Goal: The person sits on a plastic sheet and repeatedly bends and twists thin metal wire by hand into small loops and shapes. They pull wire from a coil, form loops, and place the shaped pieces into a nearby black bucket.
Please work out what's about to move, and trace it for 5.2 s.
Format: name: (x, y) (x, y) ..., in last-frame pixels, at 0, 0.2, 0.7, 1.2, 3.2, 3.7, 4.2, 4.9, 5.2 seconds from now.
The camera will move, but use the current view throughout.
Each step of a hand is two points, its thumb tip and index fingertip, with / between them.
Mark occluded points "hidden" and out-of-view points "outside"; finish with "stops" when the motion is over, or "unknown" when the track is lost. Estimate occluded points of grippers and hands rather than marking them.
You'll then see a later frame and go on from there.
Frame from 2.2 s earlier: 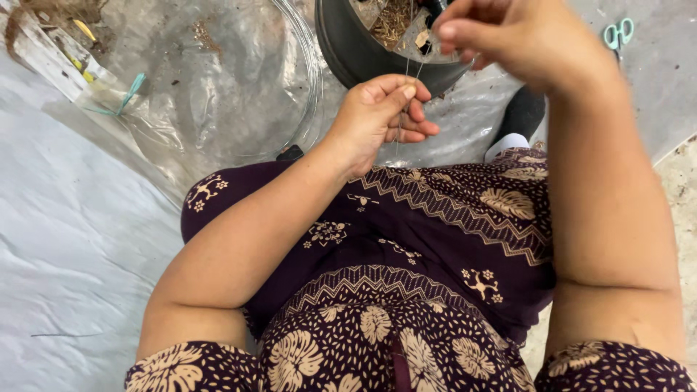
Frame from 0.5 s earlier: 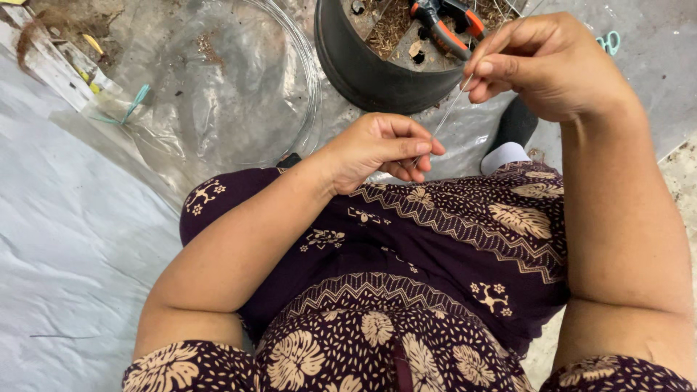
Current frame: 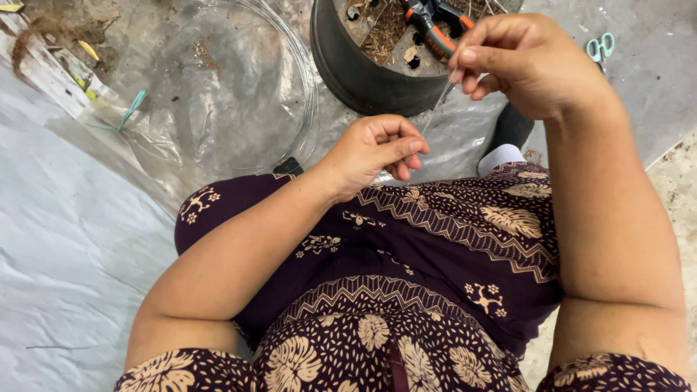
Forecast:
thin silver wire piece: (439, 105) (438, 96) (452, 81) (464, 79) (459, 93) (453, 92) (460, 94) (410, 145) (407, 122)
left hand: (418, 142)/(421, 149) (409, 146)/(411, 150) (391, 157)/(390, 162) (380, 159)/(379, 165) (394, 171)/(395, 179) (406, 167)/(405, 175) (405, 169)/(414, 146) (400, 110)/(405, 100) (395, 56)/(394, 47)
right hand: (467, 53)/(464, 57) (465, 39)/(465, 45) outside outside unknown

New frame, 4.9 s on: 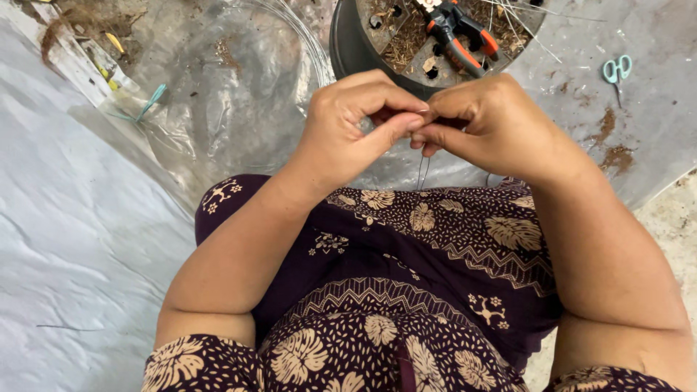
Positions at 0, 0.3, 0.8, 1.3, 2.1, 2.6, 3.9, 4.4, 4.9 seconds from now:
thin silver wire piece: (424, 152) (423, 130) (436, 100) (432, 110) (416, 110) (423, 109) (462, 40) (488, 79) (443, 41)
left hand: (417, 117)/(423, 107) (416, 65)/(417, 56) (400, 22)/(397, 16) (403, 29)/(396, 29) (411, 36)/(414, 37) (434, 63)/(429, 33) (433, 36)/(447, 19) (445, 25)/(443, 27) (426, 31)/(423, 26)
right hand: (421, 134)/(422, 128) (418, 87)/(417, 84) (438, 52)/(428, 35) (429, 67)/(429, 58) (420, 63)/(419, 58) (437, 53)/(447, 53) (456, 32)/(458, 37) (466, 6)/(466, 14) (448, 41)/(447, 36)

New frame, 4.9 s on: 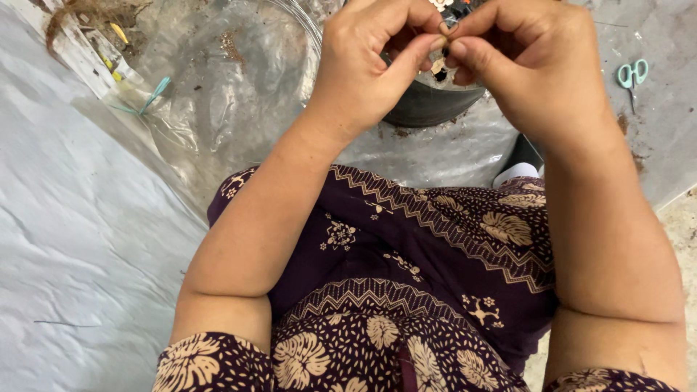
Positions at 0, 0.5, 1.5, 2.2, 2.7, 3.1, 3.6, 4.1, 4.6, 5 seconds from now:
thin silver wire piece: (452, 46) (451, 38) (461, 74) (422, 38) (418, 23) (416, 18) (418, 44) (414, 65) (422, 54) (410, 65)
left hand: (434, 34)/(432, 30) (433, 30)/(439, 26) (423, 16)/(426, 2) (417, 25)/(414, 19) (413, 20)/(413, 11) (412, 23)/(407, 9) (412, 41)/(409, 35) (412, 37)/(410, 53) (399, 37)/(389, 38) (324, 0)/(327, 10)
right hand: (457, 46)/(456, 40) (458, 33)/(460, 34) (452, 27)/(446, 28) (429, 26)/(425, 19) (416, 29)/(430, 38) (430, 33)/(433, 33) (417, 45)/(428, 47) (422, 75)/(441, 71) (446, 57)/(445, 50) (512, 87)/(506, 91)

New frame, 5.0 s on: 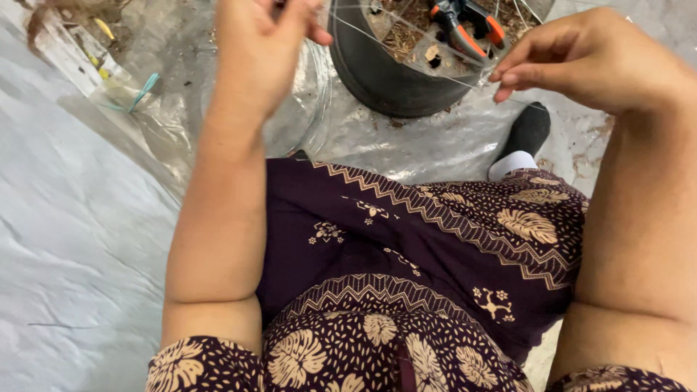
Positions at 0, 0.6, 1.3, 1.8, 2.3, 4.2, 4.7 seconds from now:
thin silver wire piece: (405, 52) (405, 60) (392, 61) (402, 68) (403, 77) (378, 110) (379, 76)
left hand: outside outside (342, 17)/(342, 19) (384, 51)/(379, 55) (394, 70)/(386, 74) unknown
right hand: (508, 72)/(501, 77) (496, 105)/(484, 103) (443, 97)/(443, 77) (425, 78)/(419, 72) (418, 83)/(416, 82) (385, 124)/(378, 134) (395, 101)/(389, 99)

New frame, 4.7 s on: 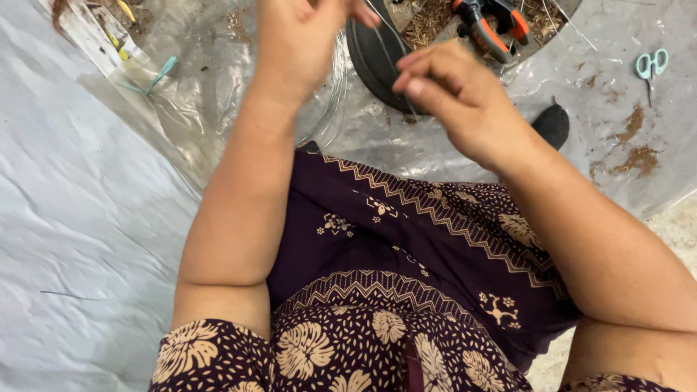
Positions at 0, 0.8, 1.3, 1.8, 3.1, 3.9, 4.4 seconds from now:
thin silver wire piece: (396, 65) (414, 103) (409, 77) (434, 17) (410, 72) (442, 77) (419, 110)
right hand: (411, 92)/(404, 89) (418, 84)/(418, 57) (423, 44)/(431, 32) (456, 21)/(456, 14) (422, 44)/(430, 41) (445, 38)/(422, 45) (430, 55)/(421, 52)

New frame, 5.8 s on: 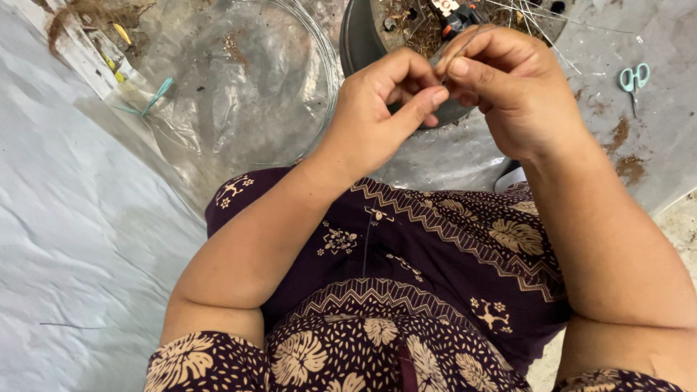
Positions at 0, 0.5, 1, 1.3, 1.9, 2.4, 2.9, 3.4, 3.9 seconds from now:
thin silver wire piece: (419, 109) (433, 85) (439, 138) (445, 138) (464, 180) (432, 139) (434, 99) (424, 87) (420, 67)
left hand: (441, 93)/(433, 87) (434, 78)/(425, 65) (416, 60)/(407, 62) (410, 71)/(395, 77) (402, 87)/(392, 98) (373, 65)/(365, 74) (392, 67)/(397, 55) (407, 73)/(410, 77) (403, 65)/(405, 71)
right hand: (460, 63)/(466, 65) (443, 65)/(441, 67) (424, 100)/(434, 108) (417, 110)/(427, 119) (405, 126)/(412, 134) (414, 131)/(405, 114) (433, 107)/(417, 94) (434, 99)/(418, 82) (442, 85)/(424, 58)

